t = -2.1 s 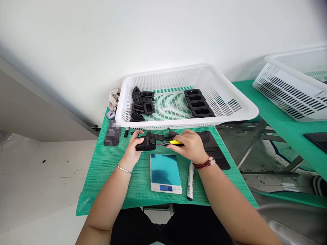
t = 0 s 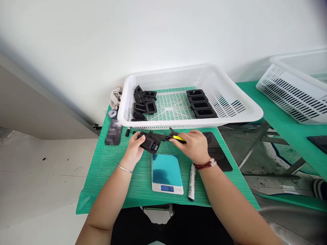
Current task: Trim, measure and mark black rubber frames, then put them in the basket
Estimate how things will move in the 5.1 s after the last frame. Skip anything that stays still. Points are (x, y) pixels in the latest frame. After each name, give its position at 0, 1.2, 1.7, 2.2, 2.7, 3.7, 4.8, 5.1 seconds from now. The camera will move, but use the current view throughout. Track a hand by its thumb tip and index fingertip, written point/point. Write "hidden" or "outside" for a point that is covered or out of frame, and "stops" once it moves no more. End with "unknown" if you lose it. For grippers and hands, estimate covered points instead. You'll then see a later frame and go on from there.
black rubber frame: (150, 143) (147, 145) (149, 147) (149, 145) (148, 143) (153, 150) (152, 144) (152, 146)
yellow and black utility knife: (178, 138) (176, 146) (177, 141) (176, 142) (175, 142) (178, 140) (178, 140) (176, 141)
left hand: (145, 136)/(142, 135) (144, 134)/(146, 135) (143, 133)/(148, 134) (146, 136)/(148, 135) (143, 133)/(148, 132) (148, 136)/(151, 142) (161, 151)/(156, 146) (163, 152)/(157, 146)
right hand: (171, 140)/(178, 141) (167, 148)/(175, 148) (168, 143)/(177, 143) (167, 145)/(174, 144) (166, 145)/(174, 145) (170, 142)/(176, 142) (170, 142)/(178, 144) (168, 144)/(177, 144)

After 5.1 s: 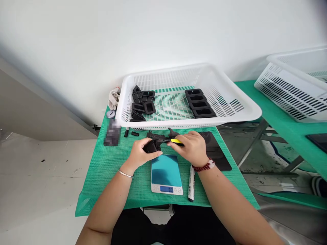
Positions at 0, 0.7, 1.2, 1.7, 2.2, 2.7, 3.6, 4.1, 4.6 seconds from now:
black rubber frame: (152, 146) (152, 145) (152, 145) (153, 143) (154, 144) (142, 139) (145, 139) stops
left hand: (162, 153)/(156, 147) (162, 151)/(157, 145) (161, 150)/(156, 144) (157, 149)/(154, 139) (157, 150)/(155, 140) (141, 136)/(143, 134) (147, 137)/(146, 134) stops

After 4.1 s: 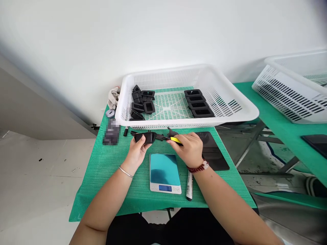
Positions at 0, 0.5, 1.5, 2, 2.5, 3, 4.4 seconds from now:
black rubber frame: (145, 138) (144, 138) (145, 138) (147, 140) (146, 138) (151, 139) (154, 143)
left hand: (144, 135)/(144, 134) (144, 135)/(144, 134) (144, 135)/(146, 134) (140, 135)/(148, 134) (134, 133)/(143, 135) (151, 143)/(152, 138) (160, 152)/(156, 140)

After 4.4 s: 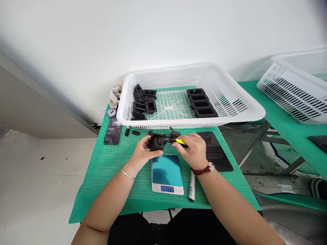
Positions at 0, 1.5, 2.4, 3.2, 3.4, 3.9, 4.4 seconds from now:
black rubber frame: (156, 143) (148, 135) hidden (140, 138) (144, 136) (146, 140) (148, 140)
yellow and black utility knife: (180, 142) (181, 137) (168, 148) (171, 149) stops
black digital caliper: (167, 138) (167, 138) (167, 138) (173, 138) (173, 142) (167, 146) (168, 145)
left hand: (163, 152)/(158, 140) (154, 140)/(149, 135) unknown
right hand: (171, 141)/(176, 143) (171, 138)/(178, 140) (169, 141)/(167, 141) (179, 137)/(171, 134) (172, 143)/(174, 138) (164, 148)/(168, 136) (168, 148)/(166, 135)

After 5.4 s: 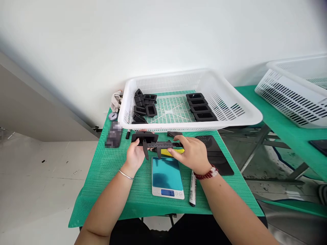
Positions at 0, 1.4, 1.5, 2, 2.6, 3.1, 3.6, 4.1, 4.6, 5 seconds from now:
black rubber frame: (145, 138) (146, 138) (146, 138) (149, 137) (150, 139) (150, 139) (148, 136) (146, 136) (144, 138) (150, 144)
black digital caliper: (168, 145) (173, 136) (174, 135) (175, 135) (172, 135) (176, 134) (180, 134) (175, 134) (179, 135) (173, 136)
left hand: (140, 137)/(146, 131) (135, 140)/(145, 134) (136, 142)/(143, 134) (149, 149)/(142, 139) (152, 150)/(143, 141) (150, 149)/(143, 139) (140, 144)/(144, 136) (133, 136)/(147, 135) (133, 135)/(144, 132) (145, 136)/(152, 142)
right hand: (167, 148)/(176, 143) (177, 143)/(181, 135) (177, 141)/(183, 134) (177, 141)/(183, 135) (177, 144)/(178, 130) (179, 141)/(182, 136) (181, 140)/(186, 137) (177, 141)/(181, 137) (181, 141)/(185, 139) (178, 143)/(181, 139)

